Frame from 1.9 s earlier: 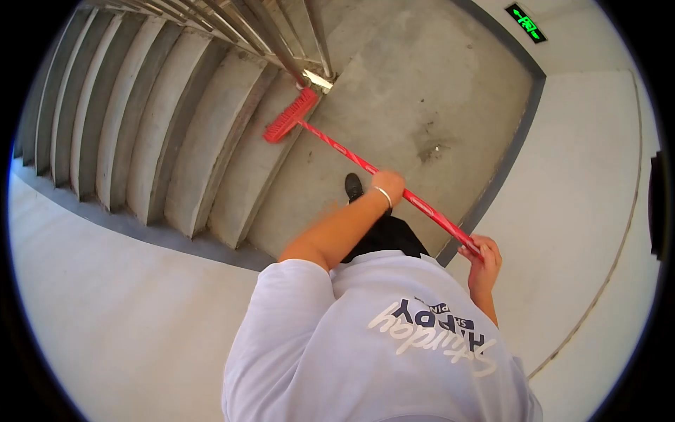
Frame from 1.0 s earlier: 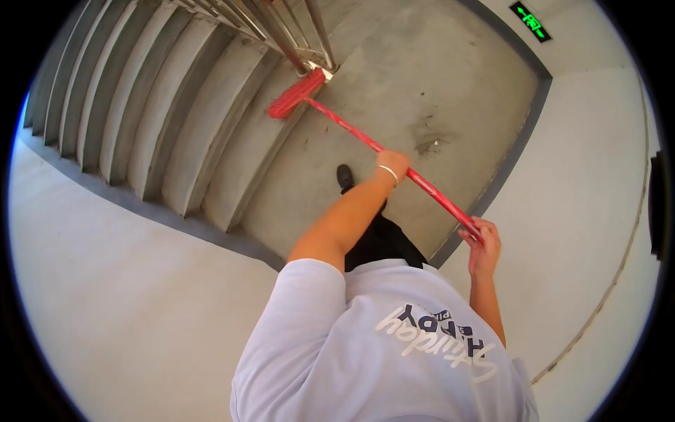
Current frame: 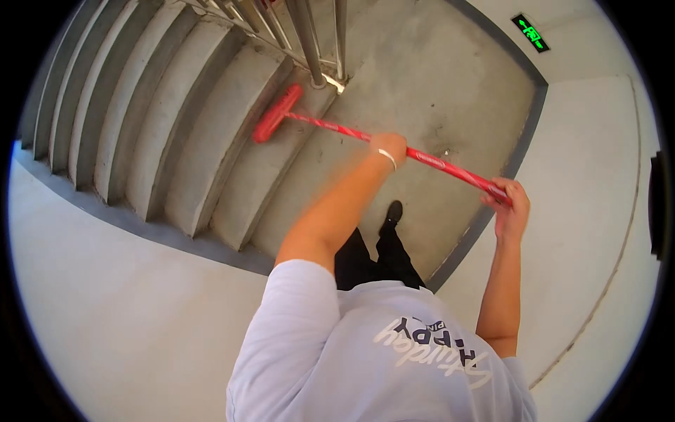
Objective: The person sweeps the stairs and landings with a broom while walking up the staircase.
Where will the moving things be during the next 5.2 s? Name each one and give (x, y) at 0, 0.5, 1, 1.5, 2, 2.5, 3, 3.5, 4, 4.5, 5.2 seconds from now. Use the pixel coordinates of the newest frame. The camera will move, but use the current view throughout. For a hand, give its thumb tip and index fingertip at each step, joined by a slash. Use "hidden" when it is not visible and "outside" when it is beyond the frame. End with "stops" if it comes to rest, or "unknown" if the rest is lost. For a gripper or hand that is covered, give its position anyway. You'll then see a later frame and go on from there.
red broom: (353, 134) (329, 148) (320, 175) (357, 182) (391, 198) (338, 182) (272, 230) (256, 272) (231, 258) (187, 253) (159, 230)
left hand: (399, 152)/(394, 149) (372, 174)/(369, 170) (363, 197)/(361, 192) (401, 212)/(399, 208) (438, 226)/(435, 221) (384, 209)/(382, 206) (317, 251)/(316, 247) (298, 277)/(296, 273) (278, 234)/(271, 231) (211, 212)/(206, 214) (174, 186)/(174, 191)
right hand: (511, 185)/(500, 182) (465, 220)/(454, 218) (457, 249)/(447, 245) (493, 286)/(483, 281) (528, 290)/(520, 286) (447, 295)/(444, 272) (363, 321)/(356, 292) (352, 318)/(337, 297) (311, 274)/(313, 264) (145, 173)/(154, 173) (95, 147)/(101, 145)

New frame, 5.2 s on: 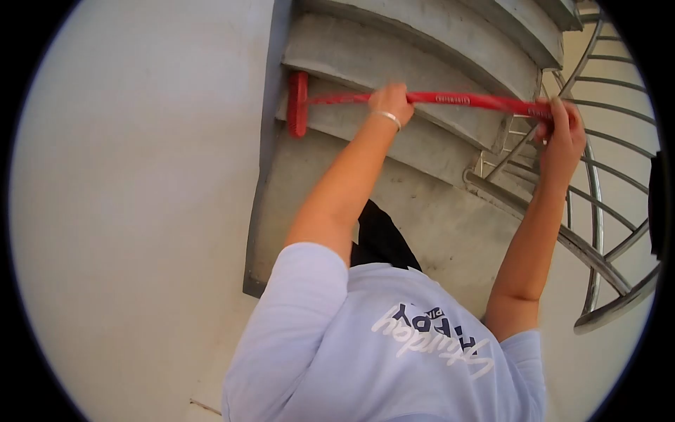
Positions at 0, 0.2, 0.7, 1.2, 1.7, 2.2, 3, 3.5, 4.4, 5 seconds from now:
red broom: (364, 98) (360, 104) (372, 114) (370, 121) (373, 148) (361, 181) (355, 249) (375, 228) (380, 261) (375, 291)
left hand: (411, 102)/(402, 98) (408, 112)/(400, 106) (408, 126)/(404, 123) (408, 139)/(406, 137) (407, 171)/(404, 169) (394, 211)/(393, 205) (374, 270)/(374, 263) (396, 226)/(393, 219) (378, 295)/(378, 289) (362, 315)/(363, 311)
right hand: (555, 101)/(548, 102) (564, 129)/(557, 128) (553, 162)/(547, 162) (548, 187)/(542, 184) (528, 247)/(523, 243) (480, 318)/(477, 312) (438, 374)/(437, 370) (470, 335)/(468, 328) (393, 390)/(394, 381) (351, 381)/(360, 372)

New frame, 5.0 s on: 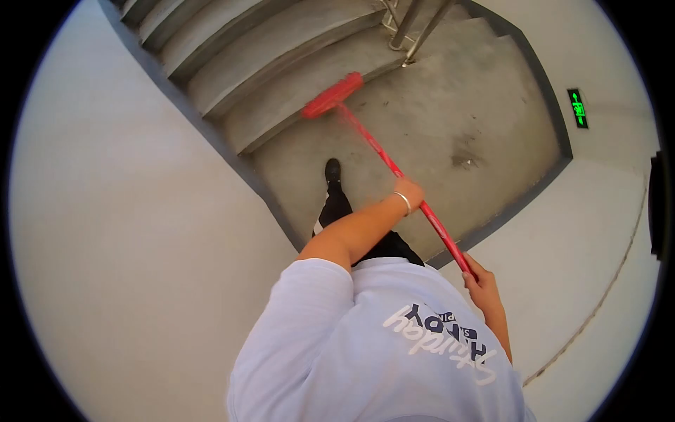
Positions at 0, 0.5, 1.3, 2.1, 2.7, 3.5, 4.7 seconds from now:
red broom: (382, 155) (297, 166) (305, 163) (262, 148) (255, 132) (264, 147) (364, 147)
left hand: (414, 202)/(412, 197) (328, 182)/(326, 178) (351, 189)/(346, 184) (323, 149)/(320, 148) (309, 143)/(305, 143) (306, 157)/(302, 155) (395, 175)/(393, 168)
right hand: (465, 275)/(466, 255) (393, 227)/(385, 210) (418, 228)/(407, 207) (342, 79)/(334, 72) (314, 85)/(318, 83) (325, 119)/(329, 116) (455, 208)/(456, 205)

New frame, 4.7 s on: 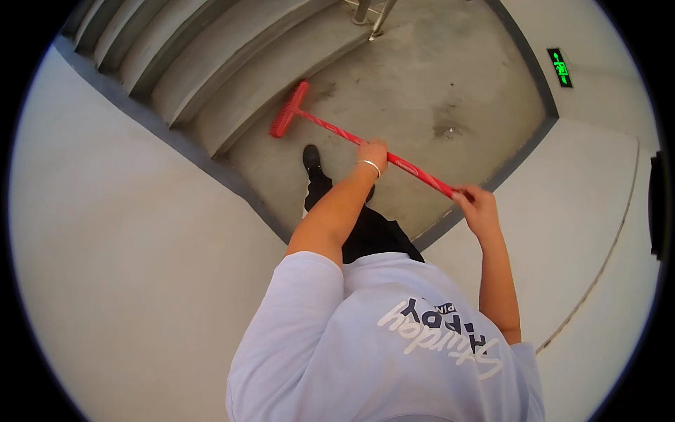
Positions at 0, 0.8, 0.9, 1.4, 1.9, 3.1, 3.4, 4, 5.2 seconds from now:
red broom: (351, 137) (426, 150) (433, 145) (400, 131) (396, 133) (400, 145) (465, 176) (358, 175) (503, 100)
left hand: (386, 160)/(383, 153) (427, 209)/(438, 185) (379, 204)/(380, 177) (272, 268)/(268, 266) (271, 222)/(268, 216) (264, 207)/(262, 201) (272, 229)/(270, 224) (299, 232)/(294, 224) (288, 125)/(283, 124)
right hand: (458, 195)/(458, 192) (462, 253)/(460, 239) (456, 248)/(459, 229) (415, 210)/(420, 187) (423, 212)/(426, 195) (455, 209)/(453, 199) (520, 246)/(521, 248) (425, 198)/(428, 196) (526, 213)/(533, 205)

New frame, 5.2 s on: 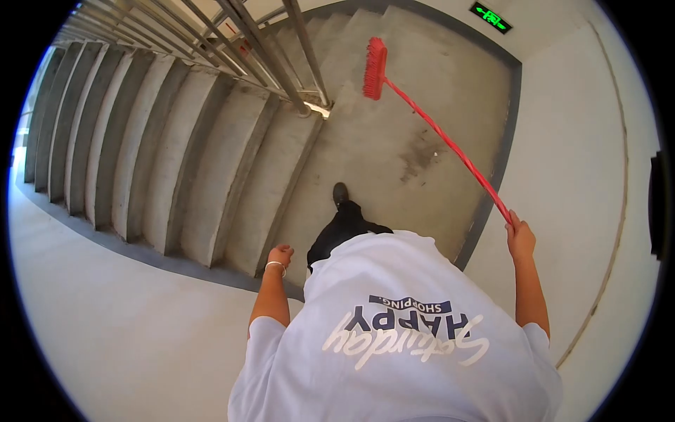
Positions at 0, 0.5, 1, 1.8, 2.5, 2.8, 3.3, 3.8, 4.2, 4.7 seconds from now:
red broom: (441, 134) (411, 125) (418, 116) (167, 109) (178, 105) (167, 139) (129, 102) (160, 126) (185, 136) (201, 135)
left hand: (292, 251)/(290, 249) (267, 203)/(266, 199) (223, 108)/(223, 105) (247, 226)/(248, 227) (230, 263)/(231, 263) (201, 188)/(211, 189) (147, 100)/(154, 102) (184, 132)/(190, 136) (217, 145)/(221, 149) (233, 148)/(237, 155)
right hand: (508, 225)/(513, 211) (435, 179)/(436, 176) (453, 218)/(455, 222) (263, 108)/(281, 106) (230, 145)/(234, 141) (236, 177)/(240, 172) (195, 155)/(202, 147) (246, 193)/(252, 188) (266, 222)/(275, 221) (286, 235)/(293, 237)

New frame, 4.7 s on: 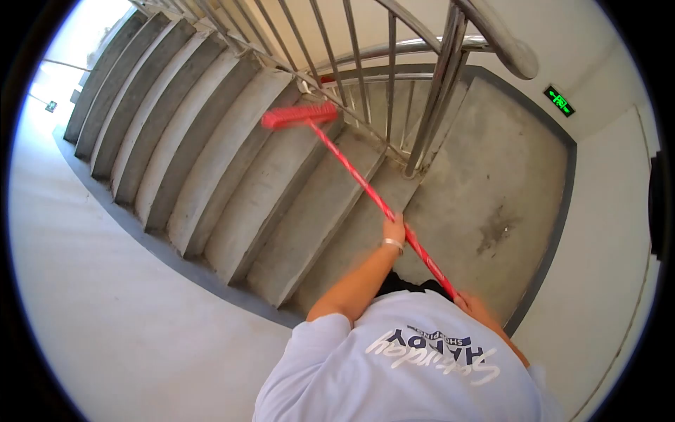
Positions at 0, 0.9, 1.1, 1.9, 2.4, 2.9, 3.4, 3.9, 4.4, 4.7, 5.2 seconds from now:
red broom: (367, 188) (395, 193) (398, 206) (415, 216) (421, 225) (433, 233) (442, 243) (454, 254) (421, 206) (418, 186) (418, 199)
left hand: (399, 211)/(400, 218) (413, 209)/(413, 216) (425, 226)/(428, 233) (434, 234)/(433, 240) (439, 242)/(437, 250) (449, 249)/(451, 259) (457, 260)/(455, 266) (470, 269)/(469, 275) (436, 213)/(441, 220) (436, 192)/(442, 203) (437, 216)/(438, 227)
right hand: (457, 301)/(456, 302) (472, 296)/(470, 296) (485, 304)/(484, 303) (494, 308)/(492, 308) (490, 316)/(487, 317) (497, 321)/(495, 323) (502, 328)/(500, 329) (510, 337)/(507, 339) (506, 275)/(504, 266) (507, 240)/(502, 230) (503, 275)/(499, 262)

